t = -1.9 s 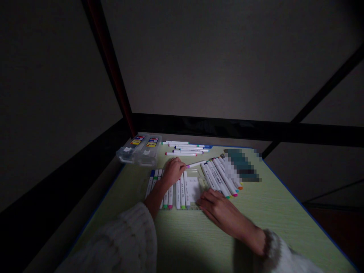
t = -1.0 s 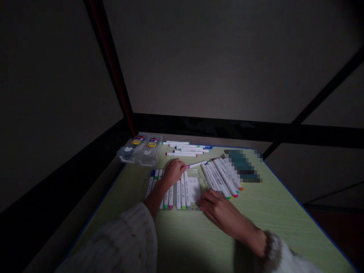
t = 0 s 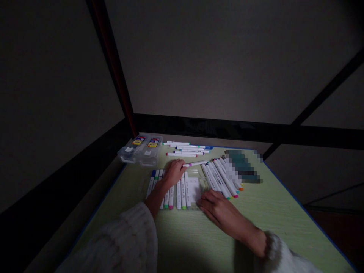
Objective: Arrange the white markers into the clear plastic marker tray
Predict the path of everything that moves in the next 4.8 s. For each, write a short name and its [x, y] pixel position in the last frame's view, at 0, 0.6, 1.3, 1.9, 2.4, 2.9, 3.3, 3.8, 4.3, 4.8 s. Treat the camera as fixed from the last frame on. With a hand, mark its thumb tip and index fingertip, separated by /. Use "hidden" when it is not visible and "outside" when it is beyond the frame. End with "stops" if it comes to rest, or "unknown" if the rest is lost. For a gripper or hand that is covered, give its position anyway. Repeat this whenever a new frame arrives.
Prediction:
white marker with purple band: [195, 164] [192, 162] [188, 165] [185, 171] [188, 178] [188, 182] [189, 183] [191, 188] stops
left hand: [186, 167]/[186, 169] [182, 163]/[184, 163] [172, 154]/[175, 158] [177, 154]/[177, 161] [182, 156]/[181, 164] [186, 159]/[184, 166] [188, 162]/[186, 169] [192, 166]/[190, 169] stops
right hand: [201, 207]/[198, 208] [201, 207]/[198, 208] [201, 208]/[199, 209] [202, 208]/[198, 208] [202, 208]/[199, 207] [201, 209]/[193, 192] [198, 213]/[188, 197] [198, 214]/[189, 205] [197, 212]/[190, 205] [197, 211]/[190, 203]

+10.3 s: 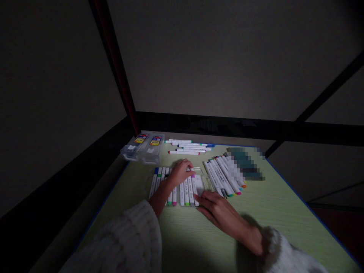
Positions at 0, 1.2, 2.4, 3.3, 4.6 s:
left hand: [193, 173]/[193, 170] [193, 173]/[192, 170] [187, 171]/[186, 168] [184, 163]/[180, 153] [184, 163]/[179, 153]
right hand: [200, 209]/[193, 199] [198, 209]/[192, 199] [193, 206]/[187, 196] stops

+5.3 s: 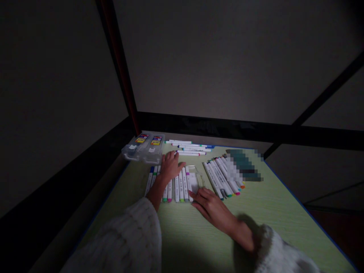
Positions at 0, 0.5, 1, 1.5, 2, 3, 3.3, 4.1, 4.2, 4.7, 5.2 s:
white marker with red ends: [184, 154] [184, 154] [186, 159] [186, 160] [186, 160] [190, 164] [190, 164] [189, 162] [189, 162] [189, 158] [190, 165]
left hand: [184, 163]/[179, 154] [184, 163]/[179, 153] [184, 163]/[180, 159] [184, 163]/[181, 161] [184, 163]/[182, 163] [184, 163]/[180, 164] [183, 163]/[180, 163] [183, 161]/[181, 163] [183, 160]/[181, 163] [183, 156]/[181, 163] [182, 155]/[179, 165]

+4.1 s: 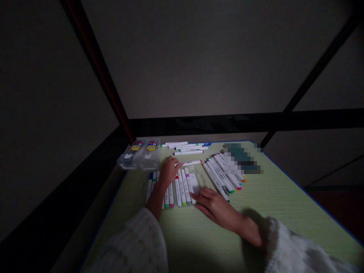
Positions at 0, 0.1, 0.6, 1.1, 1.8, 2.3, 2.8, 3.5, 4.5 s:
white marker with red ends: [188, 164] [188, 163] [187, 160] [189, 167] [192, 173] [193, 174] [198, 181] [200, 184] [195, 179]
left hand: [181, 163]/[180, 166] [181, 163]/[180, 165] [180, 159]/[179, 165] [179, 157]/[177, 168] [182, 161]/[179, 171] [181, 161]/[179, 173] [184, 166]/[181, 178] [187, 167]/[185, 179] [184, 161]/[181, 163]
right hand: [196, 207]/[188, 197] [196, 207]/[188, 197] [196, 207]/[189, 196] [197, 207]/[189, 197] [203, 198]/[204, 203] [213, 183]/[218, 189] [212, 187]/[212, 187] [212, 192]/[213, 193] [210, 201]/[205, 203]

